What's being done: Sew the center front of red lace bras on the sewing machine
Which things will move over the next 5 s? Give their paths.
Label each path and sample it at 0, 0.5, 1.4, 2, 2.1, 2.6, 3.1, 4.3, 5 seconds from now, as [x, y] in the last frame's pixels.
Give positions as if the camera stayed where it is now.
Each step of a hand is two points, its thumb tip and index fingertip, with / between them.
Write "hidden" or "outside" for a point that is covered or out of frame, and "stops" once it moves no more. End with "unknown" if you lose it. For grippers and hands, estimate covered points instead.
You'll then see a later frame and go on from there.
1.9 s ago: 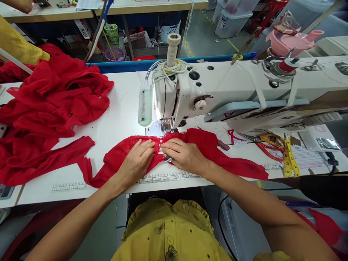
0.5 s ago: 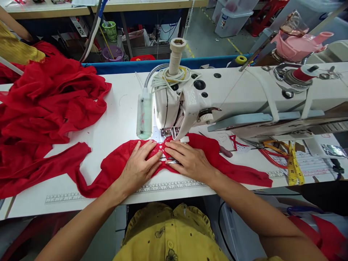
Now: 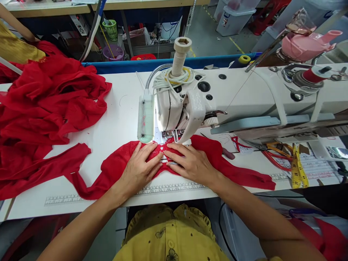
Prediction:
red lace bra: [163, 155] [163, 155] [163, 154] [163, 154] [163, 154] [165, 159] [166, 162] [171, 162] [149, 187]
pink thread snips: [172, 163] [172, 163] [173, 162] [173, 162] [173, 162] [184, 159] [187, 149] [189, 169] hidden
right hand: [169, 162]/[166, 151] [170, 162]/[165, 151] [170, 162]/[166, 151] [169, 162]/[166, 151] [170, 162]/[166, 151] [184, 149]/[175, 142] [196, 146]/[186, 141] [201, 171]/[187, 159] [175, 180]/[161, 175]

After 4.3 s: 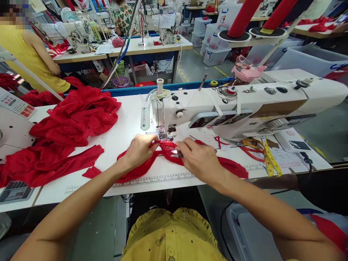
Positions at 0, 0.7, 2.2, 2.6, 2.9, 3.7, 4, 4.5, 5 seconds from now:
red lace bra: [165, 151] [148, 160] [143, 161] [139, 155] [138, 155] [135, 153] stops
pink thread snips: [176, 152] hidden [194, 144] stops
left hand: [159, 143]/[157, 146] [141, 158]/[147, 157] [157, 141]/[156, 143] [155, 153]/[159, 147] [154, 152]/[159, 147] [154, 148]/[159, 143] stops
right hand: [185, 153]/[176, 149] [166, 157]/[157, 153] [169, 144]/[161, 142] [171, 147]/[160, 142] [171, 143]/[168, 146] [174, 144]/[174, 152] [172, 144]/[174, 151] [177, 134]/[172, 135] [169, 145]/[163, 145]

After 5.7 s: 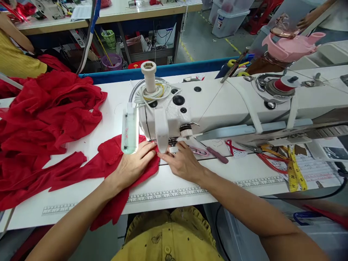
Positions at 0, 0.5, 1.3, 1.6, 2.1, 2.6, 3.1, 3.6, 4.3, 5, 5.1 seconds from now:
red lace bra: [126, 164] [125, 161] [117, 164] [116, 170] [131, 191] [157, 178] [158, 173] [156, 174] [156, 170] stops
left hand: [148, 154]/[154, 150] [146, 153]/[156, 147] [139, 158]/[150, 152] [120, 158]/[116, 147] [130, 172]/[136, 168] [159, 184]/[162, 168] [159, 183]/[162, 168] [153, 179]/[158, 167] [150, 176]/[157, 163] [150, 176]/[149, 158] [150, 175]/[149, 157]
right hand: [171, 155]/[160, 154] [172, 155]/[159, 153] [172, 153]/[160, 150] [170, 154]/[159, 153] [152, 206]/[152, 200] [173, 171]/[163, 168] [156, 157]/[162, 158] [163, 162]/[160, 160] [164, 170]/[160, 163] [164, 180]/[161, 159] [164, 180]/[161, 159]

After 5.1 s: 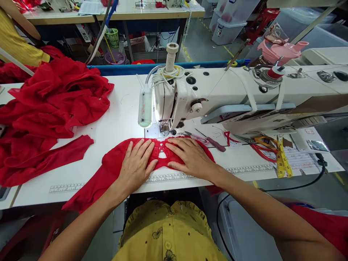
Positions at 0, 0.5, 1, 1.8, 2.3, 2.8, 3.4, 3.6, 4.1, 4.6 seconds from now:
left hand: [155, 159]/[155, 143] [155, 159]/[158, 146] [144, 177]/[151, 169] [156, 171]/[160, 159] [154, 168]/[157, 156] [158, 168]/[158, 157] [153, 167]/[157, 156] [153, 168]/[157, 157] [153, 169]/[155, 157] [156, 170]/[157, 159]
right hand: [169, 163]/[166, 145] [169, 161]/[164, 146] [184, 181]/[179, 170] [172, 162]/[165, 157] [168, 160]/[161, 157] [166, 160]/[160, 155] [166, 154]/[167, 160] [172, 170]/[182, 179] [162, 159]/[157, 158] [158, 159]/[162, 164]

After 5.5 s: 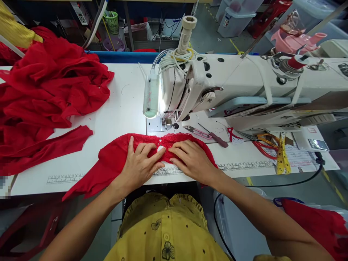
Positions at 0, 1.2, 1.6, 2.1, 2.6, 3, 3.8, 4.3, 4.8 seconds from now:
red lace bra: [160, 149] [160, 148] [160, 148] [160, 148] [160, 148] [164, 148] [146, 172] [143, 174] [84, 134]
left hand: [163, 163]/[164, 149] [158, 156]/[156, 137] [158, 156]/[157, 137] [158, 156]/[156, 137] [157, 156]/[156, 137] [160, 147]/[158, 134] [146, 165]/[148, 155] [139, 159]/[145, 158] [123, 145]/[130, 145]
right hand: [172, 157]/[169, 152] [165, 157]/[163, 137] [165, 157]/[164, 138] [165, 157]/[163, 138] [166, 155]/[165, 138] [183, 145]/[181, 146] [165, 161]/[156, 157] [159, 158]/[154, 159] unknown

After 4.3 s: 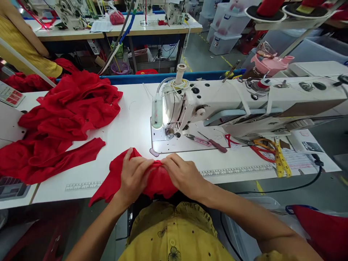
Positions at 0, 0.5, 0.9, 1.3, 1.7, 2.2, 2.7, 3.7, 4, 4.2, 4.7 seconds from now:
red lace bra: [152, 178] [105, 143] [131, 145] [132, 146] [133, 146] [137, 139] [136, 136] [136, 136] [135, 134] stops
left hand: [148, 165]/[153, 164] [135, 152]/[140, 153] [163, 154]/[162, 147] [157, 152]/[161, 147] [159, 151]/[160, 148] [163, 145]/[163, 144] [163, 142]/[162, 143] [167, 149]/[169, 141] [166, 148]/[169, 139] stops

